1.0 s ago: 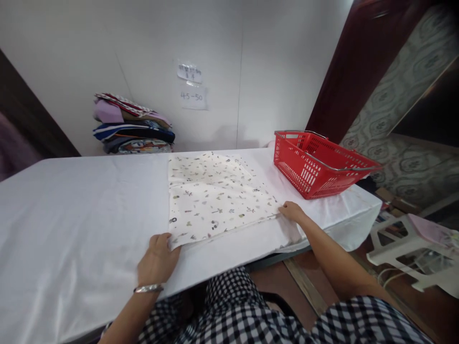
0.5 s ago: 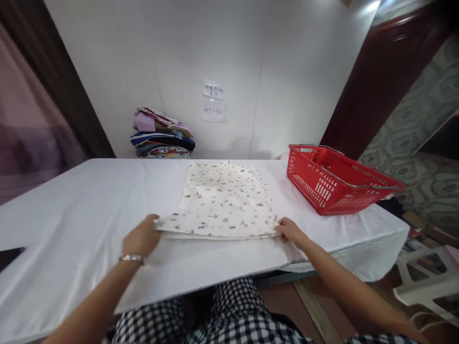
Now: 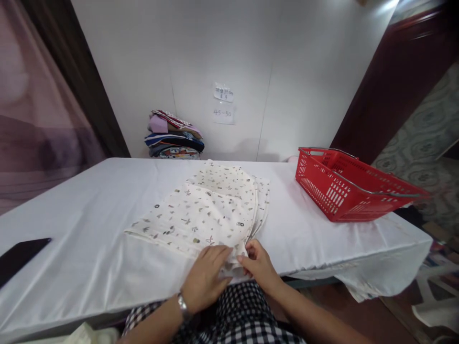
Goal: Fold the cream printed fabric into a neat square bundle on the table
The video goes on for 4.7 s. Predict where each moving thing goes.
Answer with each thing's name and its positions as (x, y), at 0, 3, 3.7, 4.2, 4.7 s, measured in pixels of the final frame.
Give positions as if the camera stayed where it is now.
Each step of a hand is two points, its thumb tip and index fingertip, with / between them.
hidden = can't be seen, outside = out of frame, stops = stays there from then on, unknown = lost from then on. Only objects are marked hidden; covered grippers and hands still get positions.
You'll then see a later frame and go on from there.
cream printed fabric: (209, 208) (202, 224) (207, 228) (207, 221) (209, 236)
right hand: (239, 257)/(246, 253) (268, 193)/(269, 194) (269, 201)/(272, 201) (281, 193)/(280, 190) (313, 188)/(312, 182)

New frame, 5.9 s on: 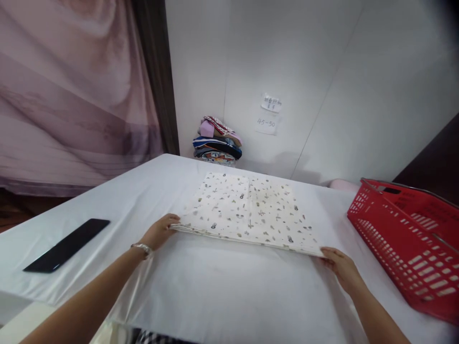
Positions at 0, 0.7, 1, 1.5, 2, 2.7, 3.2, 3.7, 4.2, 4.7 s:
cream printed fabric: (247, 210) (244, 222) stops
left hand: (181, 228)/(181, 227) (166, 239)/(176, 230) (218, 213)/(214, 204) (224, 200)/(219, 194) (221, 194)/(214, 188) (226, 184)/(220, 179) (223, 183)/(217, 178) (214, 181)/(207, 177) (216, 183)/(210, 177) (221, 191)/(216, 184)
right hand: (322, 252)/(322, 251) (315, 264)/(312, 261) (253, 219)/(253, 210) (255, 218)/(258, 210) (253, 190)/(256, 185) (267, 191)/(271, 188) (281, 193)/(286, 191) (258, 187)/(262, 182) (237, 186)/(241, 182) (255, 195)/(258, 190)

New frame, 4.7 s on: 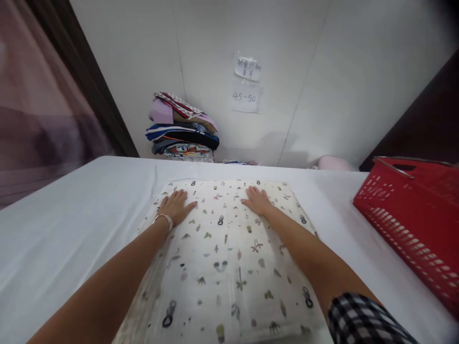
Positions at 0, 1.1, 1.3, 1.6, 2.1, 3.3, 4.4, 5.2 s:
cream printed fabric: (229, 244) (229, 244) (229, 244) (229, 244) (235, 243) (232, 256) (233, 272) (237, 302)
left hand: (195, 202)/(187, 192) (110, 325)/(113, 295) outside/(137, 334) outside/(203, 338) (209, 340)/(218, 322) outside/(218, 329) outside/(215, 332) outside
right hand: (243, 200)/(246, 190) (341, 306)/(334, 280) (324, 337)/(308, 308) (288, 336)/(276, 317) (281, 331)/(268, 318) (286, 330)/(271, 318) (294, 329)/(274, 317) (315, 341)/(292, 326)

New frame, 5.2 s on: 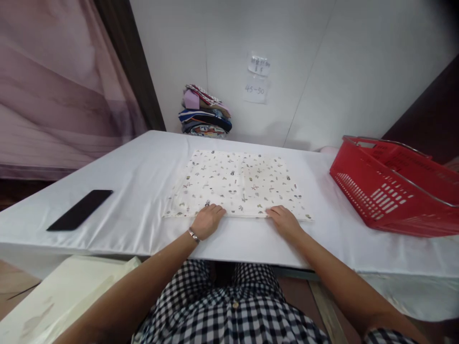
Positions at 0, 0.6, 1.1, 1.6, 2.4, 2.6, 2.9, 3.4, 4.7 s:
left hand: (219, 215)/(225, 214) (216, 216)/(224, 215) (217, 216)/(224, 216) (217, 219)/(223, 218) (176, 218)/(177, 216) (163, 215)/(160, 216) (169, 214)/(166, 212) (168, 209)/(165, 212) (166, 206)/(164, 212)
right hand: (276, 217)/(266, 213) (307, 225)/(297, 218) (273, 207)/(266, 201) (238, 204)/(236, 194) unknown

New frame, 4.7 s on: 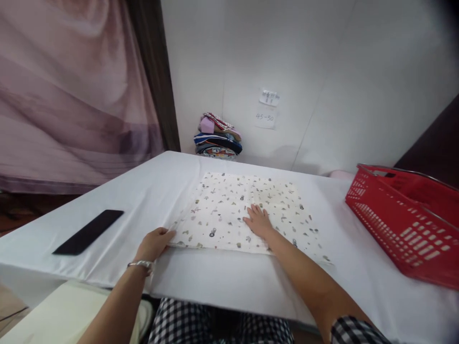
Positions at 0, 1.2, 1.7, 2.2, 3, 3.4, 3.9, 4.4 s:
cream printed fabric: (248, 210) hidden hidden (257, 207) (273, 210) (285, 211) (284, 213) (283, 214)
right hand: (245, 218)/(247, 209) (288, 203)/(294, 197) (286, 203)/(292, 198) (281, 208)/(282, 204) unknown

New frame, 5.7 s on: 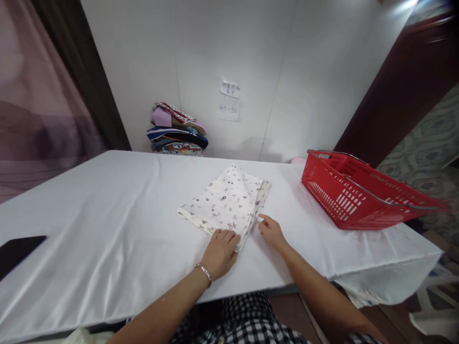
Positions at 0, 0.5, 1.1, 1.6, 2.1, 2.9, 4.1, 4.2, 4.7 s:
cream printed fabric: (229, 204) (219, 206) (214, 205) (217, 207) stops
left hand: (235, 251)/(241, 239) (178, 246)/(189, 241) (173, 240)/(174, 239) (175, 239)/(175, 234) (178, 236)/(191, 229) (189, 230)/(193, 228) (194, 236)/(195, 232) stops
right hand: (258, 223)/(256, 216) (262, 217)/(259, 212) (260, 205)/(261, 205) (270, 210)/(270, 202) (270, 212)/(268, 206) (243, 221)/(239, 217) (237, 227)/(232, 229) stops

